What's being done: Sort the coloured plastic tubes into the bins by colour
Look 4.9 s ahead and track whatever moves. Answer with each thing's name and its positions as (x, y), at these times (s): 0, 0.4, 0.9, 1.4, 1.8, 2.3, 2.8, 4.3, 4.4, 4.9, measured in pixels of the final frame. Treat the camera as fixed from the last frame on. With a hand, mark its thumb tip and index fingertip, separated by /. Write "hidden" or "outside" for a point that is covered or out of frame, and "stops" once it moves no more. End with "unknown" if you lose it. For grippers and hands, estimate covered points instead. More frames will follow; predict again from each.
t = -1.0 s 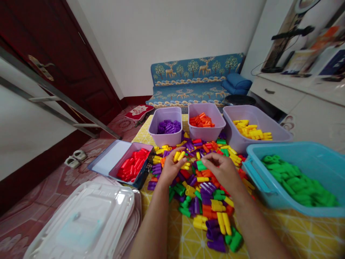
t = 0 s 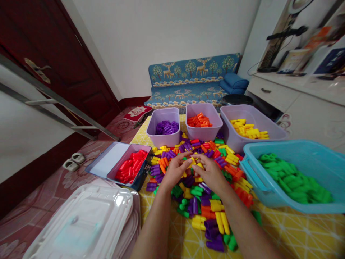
yellow plastic tube piece: (195, 163) (192, 161) (206, 158) hidden hidden hidden hidden hidden hidden hidden
yellow plastic tube piece: hidden hidden hidden (182, 165) (198, 165) (222, 136) (220, 137) hidden hidden hidden
orange plastic tubes: hidden hidden hidden hidden hidden hidden hidden (179, 172) (177, 171) (186, 165)
left hand: (192, 160)/(193, 153) (194, 162)/(193, 161) (186, 155)/(188, 162) (176, 148)/(187, 150) (194, 160)/(196, 160) (168, 158)/(165, 153) (188, 167)/(189, 158) (179, 167)/(178, 160) (179, 175)/(179, 164) (184, 155)/(185, 164)
right hand: (193, 166)/(191, 158) (192, 165)/(190, 160) (208, 158)/(206, 153) (186, 172)/(180, 162) (200, 163)/(198, 161) (207, 157)/(206, 152) (199, 167)/(196, 157) (205, 160)/(202, 155) (203, 165)/(200, 160) (188, 167)/(188, 156)

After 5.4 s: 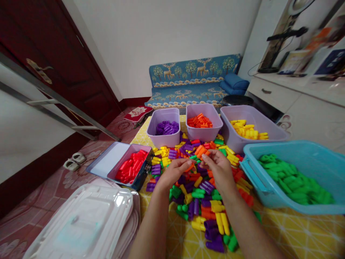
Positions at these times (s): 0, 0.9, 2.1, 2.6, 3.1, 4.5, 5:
purple plastic tube piece: hidden hidden (181, 163) (176, 155) (165, 136) hidden hidden
purple plastic tube piece: hidden hidden hidden hidden hidden (184, 157) (173, 147)
purple plastic tube piece: hidden hidden hidden (207, 164) (205, 165) (212, 157) (204, 162)
left hand: (194, 163)/(197, 164) (182, 161)/(180, 148) (185, 165)/(184, 160) (176, 155)/(176, 151) (166, 140)/(161, 132) (185, 158)/(183, 152) (174, 148)/(169, 142)
right hand: (203, 154)/(206, 153) (202, 158)/(201, 149) (192, 168)/(190, 162) (201, 162)/(199, 156) (199, 163)/(197, 159) (207, 156)/(206, 149) (199, 163)/(198, 154)

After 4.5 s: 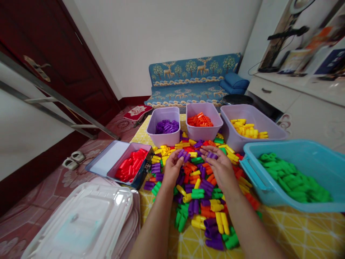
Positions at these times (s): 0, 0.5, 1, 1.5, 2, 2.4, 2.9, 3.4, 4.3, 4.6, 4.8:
purple plastic tube piece: (184, 155) (173, 146) hidden hidden hidden hidden hidden hidden hidden hidden hidden
purple plastic tube piece: (212, 155) (204, 161) (205, 159) hidden hidden hidden hidden hidden hidden hidden hidden
left hand: (185, 156)/(183, 151) (174, 146)/(169, 141) (181, 138)/(176, 126) (183, 162)/(183, 153) (186, 168)/(188, 150) (183, 164)/(182, 149) (186, 161)/(185, 152) (185, 161)/(184, 152) (183, 156)/(183, 147) (187, 162)/(186, 153) (187, 163)/(187, 153)
right hand: (207, 155)/(206, 147) (199, 162)/(198, 153) (199, 161)/(199, 152) (207, 159)/(210, 155) (190, 170)/(188, 154) (205, 157)/(207, 147) (212, 154)/(214, 149) (212, 149)/(216, 144) (195, 156)/(189, 150) (205, 171)/(203, 163) (207, 185)/(202, 169)

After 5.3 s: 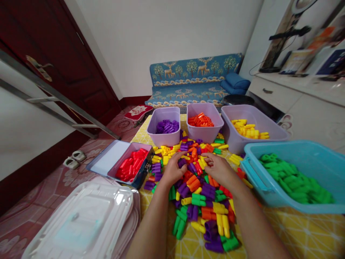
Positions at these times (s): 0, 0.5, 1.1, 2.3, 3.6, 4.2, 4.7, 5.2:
orange plastic tube piece: hidden hidden hidden hidden (191, 158) (206, 144) hidden hidden
left hand: (184, 166)/(188, 153) (186, 159)/(186, 153) (185, 162)/(187, 155) (190, 164)/(192, 160) (191, 161)/(191, 165) (185, 158)/(186, 157) (179, 158)/(180, 151) (184, 157)/(186, 156)
right hand: (208, 167)/(201, 156) (207, 160)/(204, 156) (208, 166)/(201, 157) (226, 145)/(226, 138) (194, 162)/(192, 159) (212, 154)/(210, 146) (208, 157)/(208, 148) (199, 159)/(197, 159)

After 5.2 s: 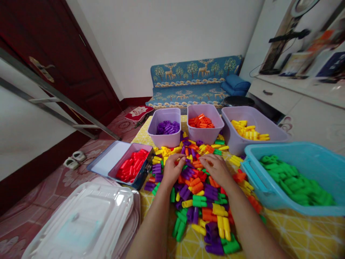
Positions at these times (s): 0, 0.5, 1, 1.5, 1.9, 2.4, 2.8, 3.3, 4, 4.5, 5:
red plastic tubes: hidden hidden (145, 155) (132, 159) hidden hidden hidden hidden hidden hidden hidden
orange plastic tube piece: hidden hidden hidden hidden (179, 163) (182, 159) (187, 163) (187, 161) (185, 159) (187, 159) hidden
left hand: (184, 158)/(187, 157) (190, 162)/(187, 150) (140, 151)/(145, 146) (125, 155)/(138, 146) (177, 166)/(179, 157) (182, 155)/(184, 159) (187, 158)/(188, 162) (189, 159)/(189, 156) (186, 155)/(186, 154) (188, 157)/(187, 155) (180, 159)/(182, 156)
right hand: (200, 160)/(198, 160) (197, 159)/(190, 153) (206, 153)/(197, 150) (213, 150)/(205, 147) (204, 169)/(198, 160) (197, 167)/(194, 161) (195, 166)/(194, 157) (202, 162)/(198, 159) (207, 165)/(204, 163) (206, 157)/(203, 153) (214, 163)/(213, 158)

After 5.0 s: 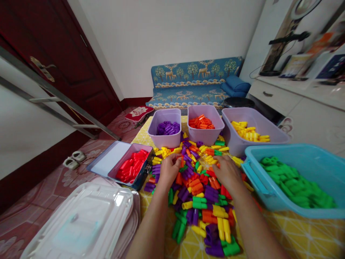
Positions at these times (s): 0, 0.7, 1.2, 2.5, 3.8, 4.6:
orange plastic tube piece: hidden hidden hidden hidden (195, 160) (205, 176)
left hand: (181, 159)/(182, 157) (189, 168)/(190, 162) (186, 168)/(188, 161) (183, 161)/(182, 153) (194, 166)/(193, 154) (190, 160)/(188, 156)
right hand: (214, 164)/(213, 159) (201, 167)/(198, 157) (195, 182)/(194, 162) (209, 156)/(210, 146) (198, 160)/(193, 159) (209, 173)/(204, 171)

